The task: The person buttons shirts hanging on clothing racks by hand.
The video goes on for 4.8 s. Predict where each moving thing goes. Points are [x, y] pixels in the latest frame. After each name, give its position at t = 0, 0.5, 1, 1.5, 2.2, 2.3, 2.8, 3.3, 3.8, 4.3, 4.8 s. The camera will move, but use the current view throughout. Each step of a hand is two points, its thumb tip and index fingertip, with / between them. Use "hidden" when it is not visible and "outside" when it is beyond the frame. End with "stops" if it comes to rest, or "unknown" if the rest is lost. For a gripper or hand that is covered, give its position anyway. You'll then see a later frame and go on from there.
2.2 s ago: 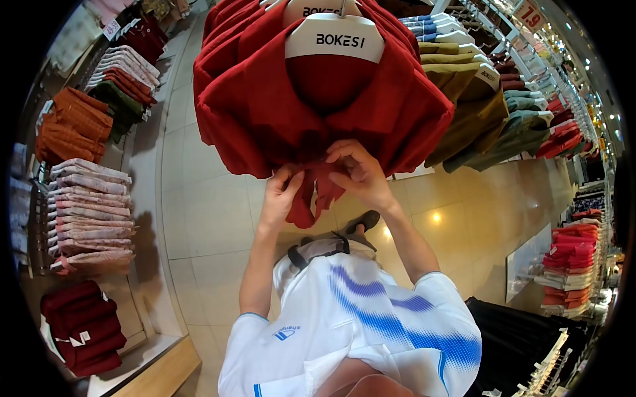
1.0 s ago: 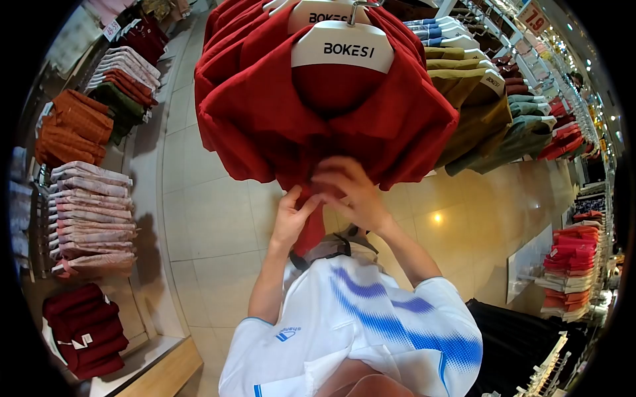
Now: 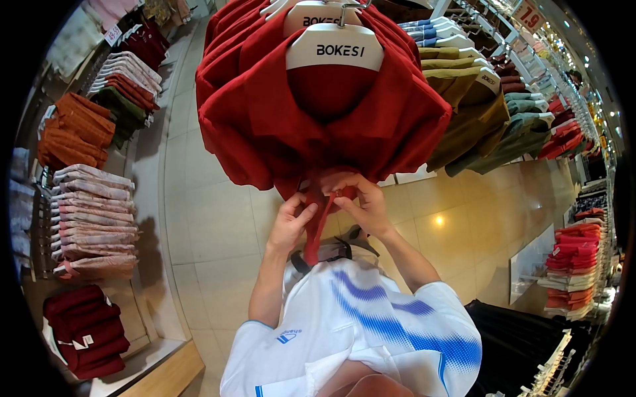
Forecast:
left hand: [314, 205]/[315, 201] [311, 198]/[305, 201] [319, 203]/[314, 209] [312, 196]/[311, 198] [310, 194]/[309, 187] [310, 196]/[308, 188] [313, 199]/[310, 191] [313, 202]/[311, 196] [314, 206]/[313, 204] [315, 208]/[311, 205] [317, 210]/[318, 208]
right hand: [335, 199]/[336, 187] [334, 218]/[327, 208] [332, 217]/[329, 210] [326, 213]/[327, 205] [320, 198]/[323, 192] [319, 198]/[322, 192] [320, 201]/[324, 187] [318, 203]/[319, 190] [321, 207]/[328, 198] [319, 210]/[323, 199] [322, 212]/[329, 202]

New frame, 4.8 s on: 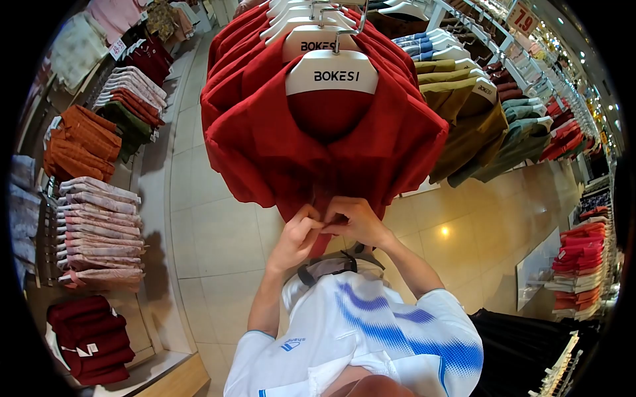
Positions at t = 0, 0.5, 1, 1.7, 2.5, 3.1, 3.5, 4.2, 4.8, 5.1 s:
left hand: [320, 227]/[321, 225] [324, 228]/[325, 224] [325, 231]/[328, 226] [323, 231]/[328, 222] [329, 231]/[334, 226] [338, 238]/[338, 226] [331, 229]/[331, 223] [322, 216]/[316, 212] [327, 222]/[324, 217] [332, 224]/[328, 218]
right hand: [326, 229]/[332, 219] [332, 231]/[335, 221] [334, 233]/[336, 225] [337, 231]/[339, 225] [344, 232]/[346, 228] [344, 225]/[344, 220] [343, 224]/[344, 216] [340, 231]/[337, 224] [345, 234]/[340, 228] [349, 236]/[345, 229]

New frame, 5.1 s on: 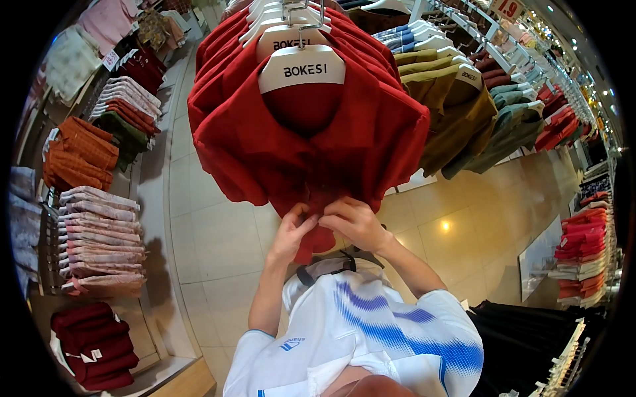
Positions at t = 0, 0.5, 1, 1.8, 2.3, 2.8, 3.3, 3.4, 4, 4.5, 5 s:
left hand: [317, 216]/[314, 211] [317, 218]/[318, 217] [318, 222]/[321, 222] [316, 226]/[318, 220] [316, 220]/[316, 216] [318, 222]/[324, 217] [321, 222]/[323, 216] [321, 220]/[322, 215] [330, 244]/[322, 239] [324, 289]/[318, 291] [281, 277]/[281, 276]
right hand: [333, 226]/[328, 219] [335, 232]/[330, 225] [333, 236]/[327, 229] [324, 228]/[327, 221] [327, 219]/[327, 214] [328, 217]/[325, 212] [330, 220]/[328, 213] [333, 220]/[330, 208] [377, 226]/[375, 222] [354, 272]/[357, 268] [317, 281]/[322, 275]

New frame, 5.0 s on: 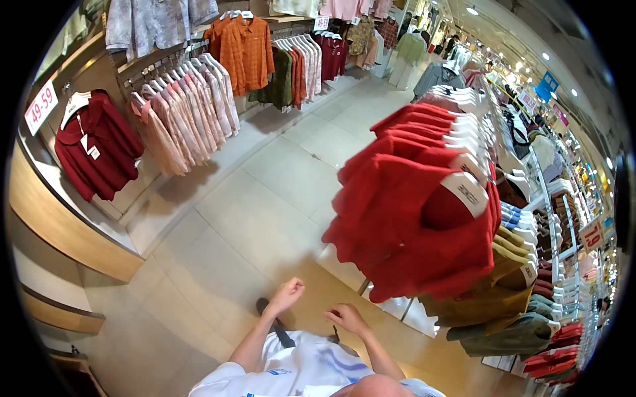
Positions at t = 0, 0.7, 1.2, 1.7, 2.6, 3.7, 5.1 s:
left hand: [303, 287]/[303, 287] [237, 216]/[237, 217] [248, 138]/[248, 138] [269, 96]/[269, 97] [257, 46]/[253, 47] [246, 37]/[244, 38] [253, 38]/[252, 38]
right hand: [326, 314]/[331, 313] [246, 220]/[250, 219] [253, 141]/[255, 140] [277, 111]/[279, 113] [276, 83]/[276, 85] [259, 41]/[254, 37] [258, 34]/[257, 32]

